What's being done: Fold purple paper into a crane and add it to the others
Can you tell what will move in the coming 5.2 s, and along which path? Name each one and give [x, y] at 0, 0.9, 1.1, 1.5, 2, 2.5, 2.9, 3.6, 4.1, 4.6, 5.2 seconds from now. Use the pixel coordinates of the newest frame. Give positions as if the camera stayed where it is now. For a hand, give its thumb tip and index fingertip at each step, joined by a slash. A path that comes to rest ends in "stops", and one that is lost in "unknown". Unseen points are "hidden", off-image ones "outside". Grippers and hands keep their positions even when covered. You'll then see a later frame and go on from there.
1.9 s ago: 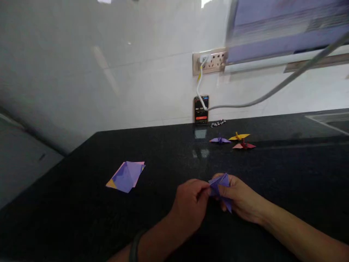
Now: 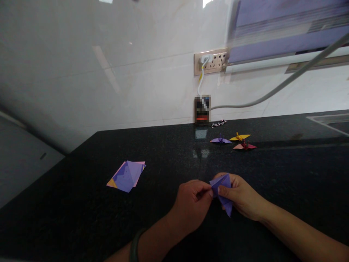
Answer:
purple origami paper: [222, 191] [221, 195] [220, 195] [216, 189] [218, 191] [216, 196] [215, 196] [219, 204] [219, 205] [219, 204] [206, 179]
left hand: [211, 192]/[217, 197] [214, 189]/[214, 197] [213, 188]/[212, 196] [207, 183]/[206, 190] [213, 188]/[214, 185] [214, 190]/[217, 191] [212, 191]/[216, 196] [213, 194]/[214, 204] [214, 196]/[215, 205] [213, 198]/[216, 203] [199, 169]/[205, 167]
right hand: [215, 189]/[216, 188] [213, 194]/[215, 191] [214, 192]/[215, 191] [216, 180]/[214, 184] [215, 182]/[216, 190] [213, 184]/[214, 193] [214, 184]/[215, 194] [210, 192]/[214, 192] [211, 191]/[214, 194] [216, 180]/[214, 191] [215, 184]/[217, 188]

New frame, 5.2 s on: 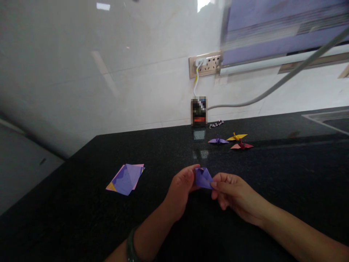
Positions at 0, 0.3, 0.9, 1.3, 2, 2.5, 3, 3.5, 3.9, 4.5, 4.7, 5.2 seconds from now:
purple origami paper: [203, 179] [202, 186] [204, 196] [204, 197] [208, 203] [210, 204] [212, 204] [207, 195] [203, 192] [204, 192] stops
left hand: [195, 170]/[201, 167] [201, 178]/[207, 180] [204, 182]/[208, 186] [202, 180]/[205, 189] [206, 184]/[209, 196] [206, 185]/[207, 200] [208, 188]/[211, 199] [216, 196]/[211, 187] [211, 190]/[209, 184] [211, 191]/[210, 186] stops
right hand: [211, 184]/[214, 188] [207, 191]/[212, 199] [208, 186]/[211, 191] [208, 188]/[210, 194] [209, 184]/[208, 189] [208, 184]/[208, 189] [209, 184]/[210, 188] [211, 182]/[211, 185] [207, 188]/[209, 191] [208, 187]/[211, 192] [211, 183]/[213, 188] [212, 182]/[212, 186]

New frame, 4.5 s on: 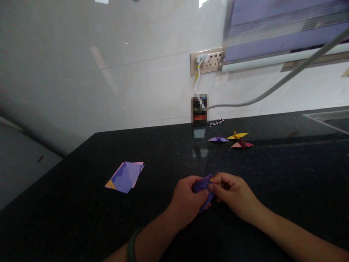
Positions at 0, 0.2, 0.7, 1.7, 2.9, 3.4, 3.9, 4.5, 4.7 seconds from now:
purple origami paper: [204, 191] [206, 192] [206, 192] [205, 191] [203, 180] [206, 188] [202, 182] [206, 188] [207, 190]
left hand: [212, 190]/[211, 185] [211, 193]/[211, 188] [210, 192]/[211, 187] [210, 192]/[210, 187] [200, 177]/[201, 171] [205, 183]/[207, 181] [199, 177]/[200, 177] [204, 181]/[203, 180] [204, 181]/[204, 180]
right hand: [208, 185]/[212, 190] [211, 181]/[214, 187] [213, 181]/[213, 184] [217, 171]/[212, 180] [214, 175]/[218, 190] [210, 183]/[210, 188] [208, 192]/[212, 201] [209, 179]/[207, 184] [208, 181]/[208, 188]

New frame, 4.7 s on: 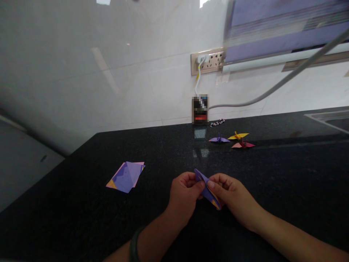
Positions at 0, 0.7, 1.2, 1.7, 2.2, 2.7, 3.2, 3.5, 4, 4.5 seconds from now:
purple origami paper: [208, 190] [212, 193] [210, 196] [204, 185] [209, 188] [210, 194] [214, 201] stops
left hand: [205, 181]/[204, 181] [209, 187]/[208, 185] [203, 175]/[206, 188] [201, 175]/[201, 180] [214, 190]/[209, 180] [214, 185]/[211, 192] [217, 189]/[215, 199] [218, 192]/[215, 203] [217, 193]/[213, 202] [216, 192]/[213, 201]
right hand: [208, 182]/[209, 189] [210, 183]/[213, 192] [208, 186]/[213, 194] [209, 186]/[212, 193] [215, 176]/[214, 179] [212, 180]/[212, 184] [210, 188]/[213, 188] [210, 187]/[215, 193] [211, 184]/[215, 193] [214, 180]/[211, 190]

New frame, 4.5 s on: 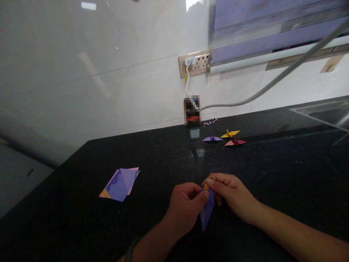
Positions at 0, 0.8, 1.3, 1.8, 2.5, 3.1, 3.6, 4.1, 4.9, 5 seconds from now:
purple origami paper: [207, 204] [208, 201] [207, 191] [206, 184] [207, 184] [208, 184] [208, 184] [208, 185] [214, 174] [217, 169]
left hand: [210, 193]/[208, 202] [211, 192]/[209, 201] [203, 184]/[205, 190] [210, 188]/[209, 192] [211, 190]/[210, 194] [209, 189]/[210, 194] [209, 189]/[209, 194] [210, 190]/[209, 194] [207, 191]/[210, 193] [207, 191]/[209, 193]
right hand: [207, 180]/[205, 191] [209, 175]/[211, 191] [209, 177]/[211, 185] [208, 176]/[211, 180] [208, 178]/[206, 190] [210, 173]/[208, 185] [215, 169]/[206, 172] [212, 170]/[212, 185] [213, 169]/[214, 176] [215, 166]/[216, 173]

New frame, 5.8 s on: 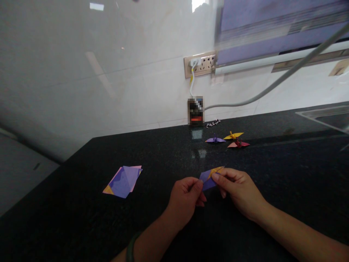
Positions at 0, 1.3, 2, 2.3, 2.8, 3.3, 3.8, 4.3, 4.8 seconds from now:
left hand: [205, 181]/[206, 191] [211, 190]/[210, 185] [209, 189]/[210, 189] [208, 188]/[208, 185] [204, 180]/[209, 183] [205, 180]/[211, 185] [204, 179]/[210, 185] [205, 179]/[211, 184] [207, 184]/[210, 187]
right hand: [213, 175]/[213, 183] [209, 181]/[210, 185] [213, 185]/[207, 168] [215, 180]/[209, 169] [215, 175]/[209, 172] [214, 175]/[209, 177] [214, 176]/[208, 178] [214, 176]/[208, 177] [215, 177]/[212, 174]

